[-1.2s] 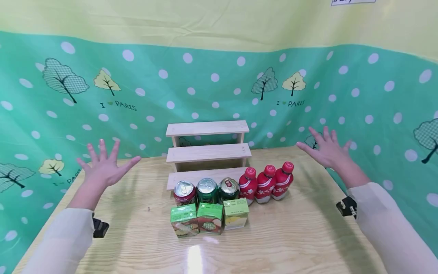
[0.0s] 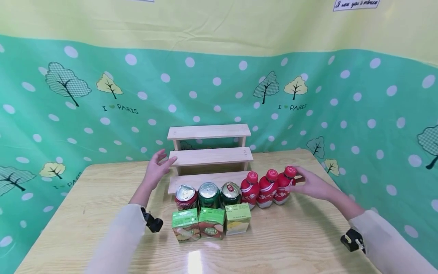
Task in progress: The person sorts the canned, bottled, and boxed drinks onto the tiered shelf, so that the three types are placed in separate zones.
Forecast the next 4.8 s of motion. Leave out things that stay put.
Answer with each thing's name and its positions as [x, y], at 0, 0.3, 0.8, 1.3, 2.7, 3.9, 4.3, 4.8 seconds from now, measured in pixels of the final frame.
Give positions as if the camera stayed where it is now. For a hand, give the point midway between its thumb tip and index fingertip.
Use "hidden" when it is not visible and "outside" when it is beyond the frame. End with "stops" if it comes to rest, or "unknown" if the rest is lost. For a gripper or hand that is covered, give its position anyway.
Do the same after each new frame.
red drink bottle: [285, 186] [285, 185] [285, 185] [284, 185] [277, 140] [218, 114] [204, 112] [196, 112]
right hand: [285, 179] [282, 182] [281, 181] [282, 181] [275, 133] [213, 106] [199, 103] [191, 103]

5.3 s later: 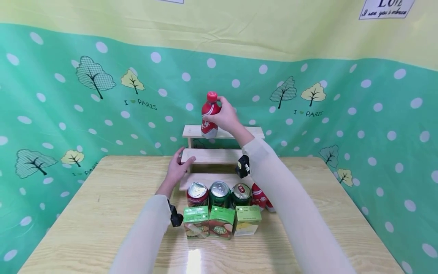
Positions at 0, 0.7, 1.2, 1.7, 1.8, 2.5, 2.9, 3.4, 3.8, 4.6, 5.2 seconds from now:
right hand: [206, 107] [203, 103] [203, 102] [202, 103] [203, 103] [219, 102] [228, 108] [239, 120] [249, 131] [271, 164] [281, 180]

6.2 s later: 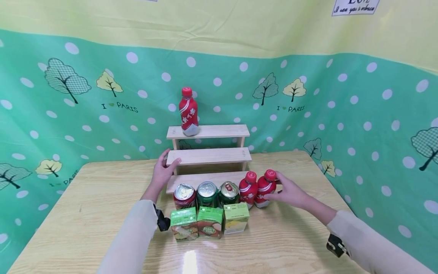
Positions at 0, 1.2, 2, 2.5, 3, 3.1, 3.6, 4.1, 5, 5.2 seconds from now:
red drink bottle: [265, 189] [268, 189] [281, 169] [279, 158] [272, 146] [270, 143] [260, 134] [243, 126] [227, 115] [224, 114]
right hand: [263, 187] [266, 185] [279, 164] [278, 151] [271, 136] [269, 134] [258, 125] [243, 116] [226, 106] [222, 104]

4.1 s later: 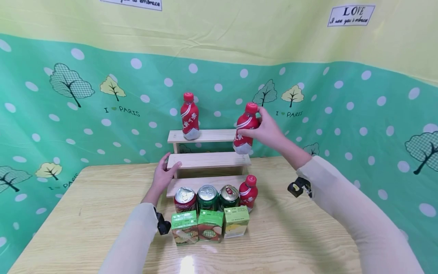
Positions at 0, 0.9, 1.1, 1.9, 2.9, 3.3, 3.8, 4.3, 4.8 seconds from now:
red drink bottle: [246, 129] [230, 120] [227, 118] [216, 117] [211, 117] stops
right hand: [243, 120] [227, 110] [224, 108] [212, 107] [207, 110] stops

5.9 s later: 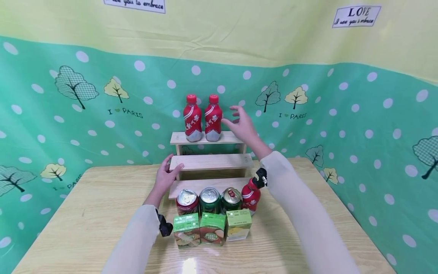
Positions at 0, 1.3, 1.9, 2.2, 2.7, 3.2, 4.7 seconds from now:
red drink bottle: [250, 196] [250, 196] [250, 196] [250, 196] [251, 195] [251, 194] [265, 190]
right hand: [223, 113] [242, 164] [248, 180] [250, 187] [250, 193] [246, 194] [261, 187]

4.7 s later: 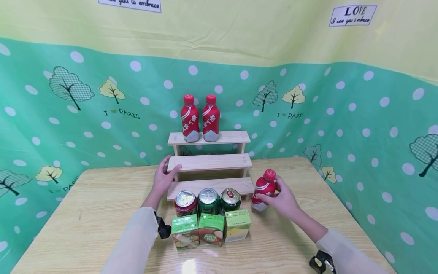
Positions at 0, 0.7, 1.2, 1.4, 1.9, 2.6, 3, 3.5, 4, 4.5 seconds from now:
red drink bottle: [264, 190] [270, 173] [269, 161] [270, 158] [270, 155] [267, 146] [263, 143] [260, 138] [255, 134] [250, 126]
right hand: [260, 187] [266, 169] [268, 156] [269, 153] [269, 149] [266, 141] [262, 137] [259, 132] [253, 126] [248, 118]

